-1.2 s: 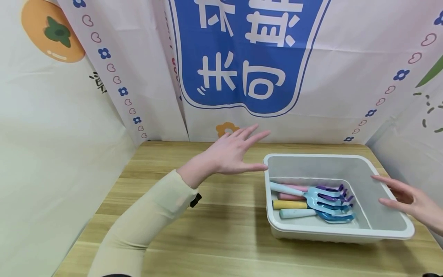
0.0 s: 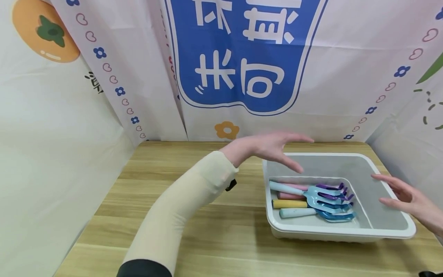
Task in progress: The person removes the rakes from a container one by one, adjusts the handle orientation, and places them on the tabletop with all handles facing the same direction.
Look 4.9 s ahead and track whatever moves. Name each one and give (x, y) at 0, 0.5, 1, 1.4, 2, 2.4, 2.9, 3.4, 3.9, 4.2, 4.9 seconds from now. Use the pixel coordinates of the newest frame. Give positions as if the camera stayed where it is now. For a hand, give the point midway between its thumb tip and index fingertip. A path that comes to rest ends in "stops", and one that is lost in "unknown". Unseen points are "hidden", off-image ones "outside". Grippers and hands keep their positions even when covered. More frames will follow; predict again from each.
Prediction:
light blue hand rake: (306, 193) (306, 193) (306, 193) (305, 193) (307, 195) (307, 196) (307, 196) (307, 196) (310, 195) (312, 192) (324, 172)
left hand: (301, 157) (303, 179) (296, 188) (291, 194) (286, 195) (285, 194) (286, 194) (290, 195) (292, 195) (293, 193) (302, 173)

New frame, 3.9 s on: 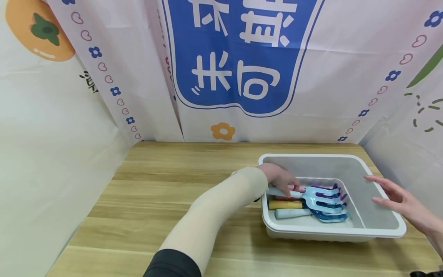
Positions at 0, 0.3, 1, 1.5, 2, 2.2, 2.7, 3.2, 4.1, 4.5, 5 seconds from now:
light blue hand rake: (305, 195) (307, 193) (318, 172) (287, 156) (246, 158) (232, 158) (206, 163) (183, 168) (169, 176) stops
left hand: (287, 196) (288, 193) (297, 174) (267, 163) (233, 166) (222, 166) (198, 170) (176, 175) (163, 182) stops

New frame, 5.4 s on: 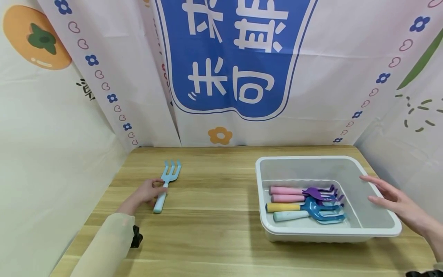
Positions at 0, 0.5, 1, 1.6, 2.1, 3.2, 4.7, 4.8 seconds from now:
left hand: (160, 185) (179, 175) (215, 176) (246, 162) (278, 175) (293, 195) (288, 200) (288, 200)

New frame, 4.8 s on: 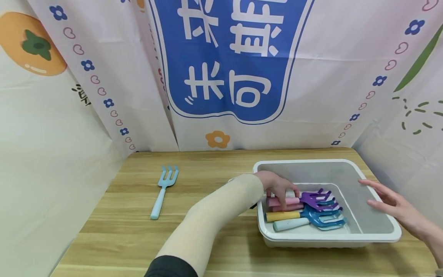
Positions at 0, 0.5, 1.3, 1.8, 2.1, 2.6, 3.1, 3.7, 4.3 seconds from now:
purple rake with pink handle: (303, 200) (305, 199) (308, 177) (285, 164) (265, 163) (228, 167) (204, 178) (186, 184) (185, 188)
left hand: (286, 204) (288, 201) (289, 184) (269, 175) (252, 176) (220, 180) (199, 189) (183, 192) (181, 194)

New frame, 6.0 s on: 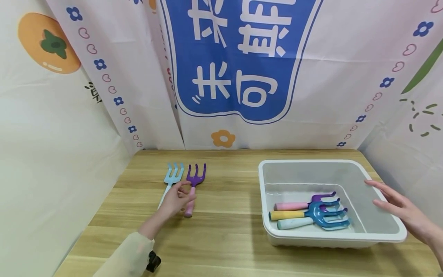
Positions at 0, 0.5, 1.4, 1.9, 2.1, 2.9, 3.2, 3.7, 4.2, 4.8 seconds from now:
left hand: (187, 189) (210, 189) (264, 174) (289, 179) (296, 184) (297, 200) (294, 205) (292, 207) (290, 209) (285, 206)

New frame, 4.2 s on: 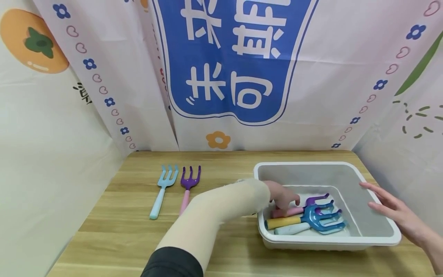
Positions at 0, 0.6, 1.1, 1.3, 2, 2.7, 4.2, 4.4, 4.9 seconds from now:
purple rake with pink handle: (305, 209) (303, 207) (303, 207) (304, 207) (304, 195) (308, 181) (242, 168) (233, 169) (218, 175)
left hand: (285, 212) (281, 209) (285, 208) (287, 210) (284, 200) (288, 186) (227, 180) (219, 181) (208, 187)

